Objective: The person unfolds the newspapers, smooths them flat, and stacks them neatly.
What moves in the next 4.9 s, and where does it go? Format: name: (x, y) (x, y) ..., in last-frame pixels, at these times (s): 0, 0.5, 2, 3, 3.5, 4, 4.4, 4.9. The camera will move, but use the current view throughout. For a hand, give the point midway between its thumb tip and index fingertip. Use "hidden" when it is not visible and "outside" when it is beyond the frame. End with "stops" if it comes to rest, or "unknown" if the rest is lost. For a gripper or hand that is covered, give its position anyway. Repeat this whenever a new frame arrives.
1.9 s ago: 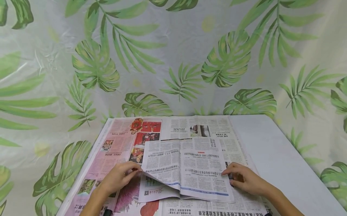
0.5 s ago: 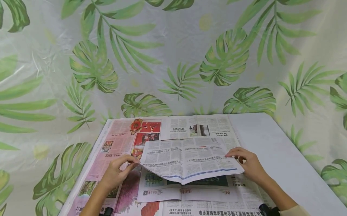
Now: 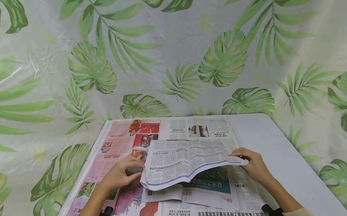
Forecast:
folded newspaper with blue illustration: (190, 166) (190, 167) (187, 163) (185, 156) (186, 155) (187, 157) (189, 159) (186, 159)
left hand: (146, 169) (149, 166) (144, 145) (148, 132) (150, 138) (151, 142) (153, 147) (149, 148)
right hand: (232, 157) (231, 158) (228, 142) (227, 140) (227, 152) (227, 153) (229, 153) (229, 163)

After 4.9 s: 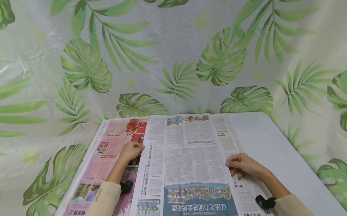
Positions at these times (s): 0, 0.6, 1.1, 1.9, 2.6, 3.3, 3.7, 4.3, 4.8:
folded newspaper with blue illustration: (184, 159) (185, 159) (184, 161) (183, 157) (183, 157) (183, 157) (182, 157) (187, 165) (190, 163)
left hand: (146, 148) (151, 141) (187, 146) (212, 153) (220, 158) (216, 155) (217, 150) (204, 147) (199, 144)
right hand: (227, 164) (225, 162) (224, 164) (222, 164) (223, 164) (223, 162) (223, 159) (224, 156) (225, 155)

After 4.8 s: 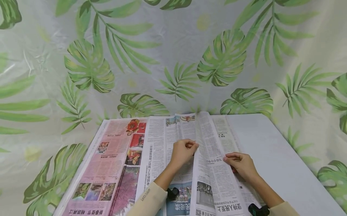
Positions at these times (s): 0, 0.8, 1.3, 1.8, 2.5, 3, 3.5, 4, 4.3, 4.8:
folded newspaper with blue illustration: (190, 163) (192, 160) (194, 160) (194, 160) (191, 160) (189, 160) (182, 161) (175, 162) (171, 162) (169, 162)
left hand: (199, 144) (183, 142) (171, 142) (165, 142) (151, 143) (139, 146) (124, 148) (108, 150) (100, 154) (92, 155)
right hand: (225, 156) (230, 157) (232, 157) (234, 157) (238, 157) (245, 159) (247, 160) (250, 161) stops

